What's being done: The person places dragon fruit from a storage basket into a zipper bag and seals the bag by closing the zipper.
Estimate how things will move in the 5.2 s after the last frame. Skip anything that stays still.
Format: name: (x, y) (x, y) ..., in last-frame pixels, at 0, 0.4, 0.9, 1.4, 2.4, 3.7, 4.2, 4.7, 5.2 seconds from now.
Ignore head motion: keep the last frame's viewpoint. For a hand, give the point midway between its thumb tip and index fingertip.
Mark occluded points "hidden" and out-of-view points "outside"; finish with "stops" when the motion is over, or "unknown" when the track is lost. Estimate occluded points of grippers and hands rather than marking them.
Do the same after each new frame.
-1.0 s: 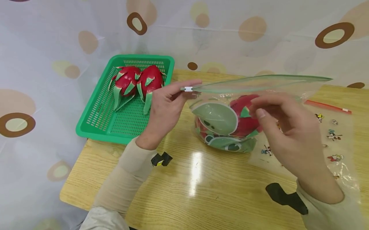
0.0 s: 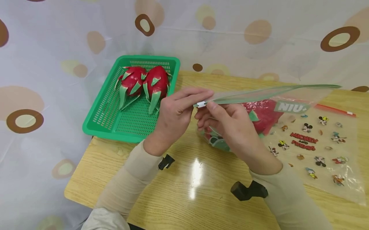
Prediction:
green dinosaur zipper bag with dragon fruit: (254, 113) (254, 113) (253, 114) (254, 114) (243, 120) (241, 122) (236, 118) (224, 109) (219, 109)
left hand: (205, 95) (208, 97) (208, 102) (211, 102) (205, 103) (200, 104) (217, 117) (211, 110) (204, 106)
right hand: (206, 108) (205, 110) (205, 115) (208, 116) (255, 106) (258, 127) (249, 120) (245, 106) (241, 107)

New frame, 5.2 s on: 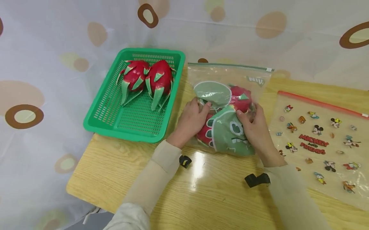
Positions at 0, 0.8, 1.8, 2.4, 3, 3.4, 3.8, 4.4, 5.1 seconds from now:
green dinosaur zipper bag with dragon fruit: (225, 109) (224, 99) (225, 87) (226, 89) (225, 92) (225, 95) stops
left hand: (209, 104) (232, 108) (232, 92) (233, 96) (229, 96) (230, 98) (245, 110) (256, 130) (271, 137)
right hand: (248, 106) (241, 105) (242, 93) (242, 96) (241, 99) (264, 106) (303, 113) (353, 137) (359, 153)

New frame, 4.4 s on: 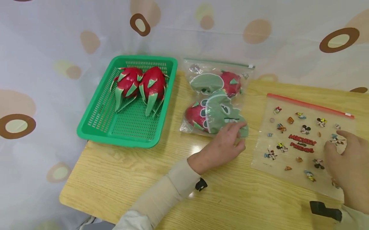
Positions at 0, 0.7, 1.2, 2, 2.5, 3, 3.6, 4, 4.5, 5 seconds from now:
Mickey Mouse bag with red zipper: (303, 144) (303, 144) (300, 145) (301, 147) (315, 136) (310, 131) (263, 130) (255, 139) (259, 147) (263, 148)
left hand: (246, 131) (261, 138) (260, 139) (262, 155) (276, 141) (288, 110) (244, 109) (235, 120) (249, 125) (252, 126)
right hand: (337, 135) (344, 150) (342, 150) unknown

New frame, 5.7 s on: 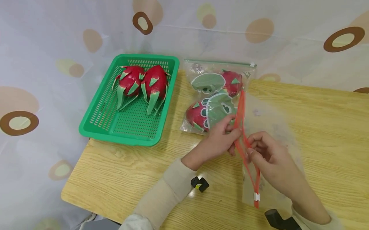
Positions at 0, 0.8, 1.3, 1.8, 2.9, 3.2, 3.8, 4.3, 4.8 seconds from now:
Mickey Mouse bag with red zipper: (266, 147) (255, 147) (267, 155) (268, 154) (260, 150) (259, 152) (265, 152) stops
left hand: (246, 124) (244, 120) (223, 125) (232, 132) (218, 130) (209, 121) (156, 72) (139, 71) (135, 74)
right hand: (249, 145) (255, 146) (302, 142) unknown

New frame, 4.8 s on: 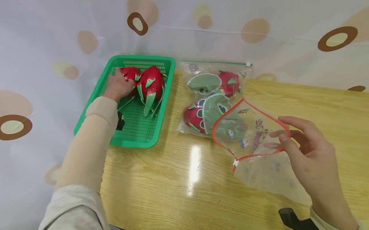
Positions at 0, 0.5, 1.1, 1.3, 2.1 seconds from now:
red dragon fruit with green leaves: (129, 80) (129, 78) (129, 79) (129, 78) (116, 65)
left hand: (131, 75) (131, 77) (130, 75) (130, 73) (114, 58)
right hand: (280, 127) (279, 128) (286, 131) (287, 132) (284, 130)

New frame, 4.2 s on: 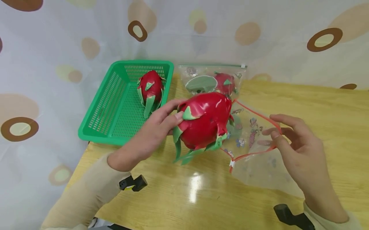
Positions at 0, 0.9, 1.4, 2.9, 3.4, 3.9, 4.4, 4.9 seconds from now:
Mickey Mouse bag with red zipper: (258, 151) (257, 149) (255, 146) (255, 153) (272, 141) (268, 135) (250, 137) (237, 138)
red dragon fruit with green leaves: (204, 121) (226, 147) (224, 144) (241, 151) (248, 145) (256, 140) (252, 137) (246, 138)
left hand: (192, 109) (223, 123) (216, 118) (217, 142) (234, 113) (228, 109) (204, 115) (187, 109)
right hand: (272, 125) (259, 130) (254, 133) (281, 132) unknown

